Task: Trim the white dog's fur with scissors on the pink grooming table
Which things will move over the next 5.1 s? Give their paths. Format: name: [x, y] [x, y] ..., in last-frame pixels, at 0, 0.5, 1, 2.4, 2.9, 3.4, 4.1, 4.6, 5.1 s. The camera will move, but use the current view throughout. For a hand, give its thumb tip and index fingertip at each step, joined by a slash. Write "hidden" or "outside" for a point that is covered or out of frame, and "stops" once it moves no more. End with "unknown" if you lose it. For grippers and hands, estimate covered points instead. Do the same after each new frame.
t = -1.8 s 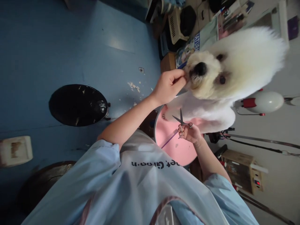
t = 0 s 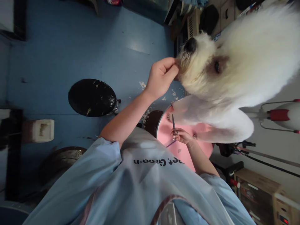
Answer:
steel grooming scissors: [174, 127] [171, 128] [180, 120] hidden [170, 130] [169, 129] [163, 124] [161, 120] [167, 131]
fluffy white dog: [227, 86] [224, 85] [212, 86] [213, 87] [211, 87] [208, 87] [201, 76] [202, 71] [204, 70]
left hand: [183, 59]/[174, 76] [184, 59]/[173, 76] [181, 61]/[172, 76] [177, 62]/[173, 74] [176, 58]/[172, 75] [177, 58]/[173, 73] [178, 58]/[176, 71] [179, 58]/[178, 68] [174, 54]/[168, 68]
right hand: [175, 133]/[172, 130] [171, 132]/[169, 130] [181, 121]/[180, 119] unknown

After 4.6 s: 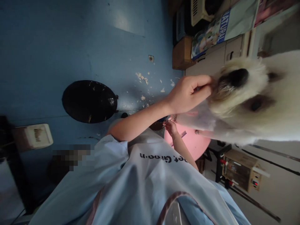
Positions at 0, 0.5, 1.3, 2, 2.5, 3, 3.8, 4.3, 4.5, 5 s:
steel grooming scissors: [167, 121] [173, 131] [174, 130] [169, 126] hidden hidden [189, 145] [185, 136] [182, 134] [183, 141]
purple grooming comb: [180, 137] [180, 137] [180, 137] [180, 137] [180, 137] [180, 137] [189, 136] [184, 131] [181, 132] [183, 138]
fluffy white dog: [241, 109] [242, 105] [244, 113] [245, 112] [258, 98] [245, 105] [216, 106] [206, 100] stops
left hand: [212, 85]/[208, 94] [206, 79]/[194, 90] [206, 83]/[190, 94] [208, 91]/[196, 100] [215, 87]/[203, 96] [201, 81]/[203, 81] [196, 88]/[217, 83] [202, 95]/[212, 85] [210, 105]/[218, 88] [206, 101]/[217, 82]
right hand: [166, 122]/[166, 122] [171, 139]/[172, 137] [172, 136]/[172, 134] [166, 129]/[166, 128] unknown

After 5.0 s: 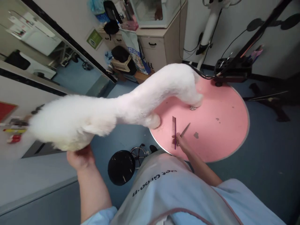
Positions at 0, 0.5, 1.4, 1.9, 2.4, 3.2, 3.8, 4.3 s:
steel grooming scissors: [183, 133] [157, 130] [158, 129] [158, 128] [160, 127] [162, 127] [164, 127] [155, 130]
left hand: [74, 142]/[73, 131] [82, 143]/[79, 143] [84, 146]/[77, 138] [82, 147]/[78, 138] [80, 148]/[88, 136] [80, 150]/[81, 139] [80, 151]/[88, 139] [79, 151]/[83, 138]
right hand: [174, 133]/[176, 139] [158, 139]/[157, 137] [158, 136]/[158, 132] [161, 135]/[159, 131] [163, 136]/[162, 134] [165, 138]/[165, 136] [167, 137]/[167, 135] [156, 139]/[156, 134]

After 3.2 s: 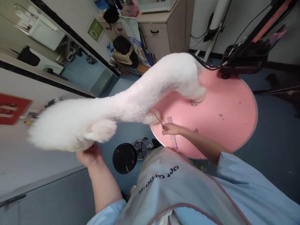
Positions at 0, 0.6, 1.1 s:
steel grooming scissors: [161, 123] [164, 123] [155, 125]
right hand: [164, 134]/[165, 132] [166, 133]/[166, 131] [155, 135]/[156, 130]

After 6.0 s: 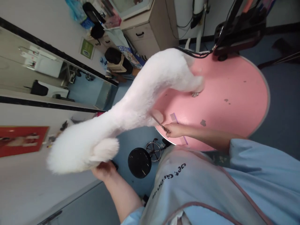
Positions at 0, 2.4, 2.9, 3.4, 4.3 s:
steel grooming scissors: [162, 126] [171, 121] [165, 124] [166, 123] [169, 126]
fluffy white dog: [129, 111] hidden hidden [124, 120] [123, 121]
right hand: [167, 135]/[165, 133] [176, 130]/[177, 129] [170, 134]/[169, 131] stops

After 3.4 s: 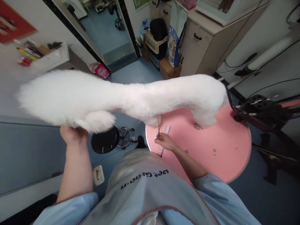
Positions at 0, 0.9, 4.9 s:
steel grooming scissors: [159, 130] [160, 134] [146, 137]
purple grooming comb: [165, 139] [165, 139] [145, 134]
right hand: [155, 141]/[157, 139] [156, 142]/[158, 140] [148, 142]/[149, 141]

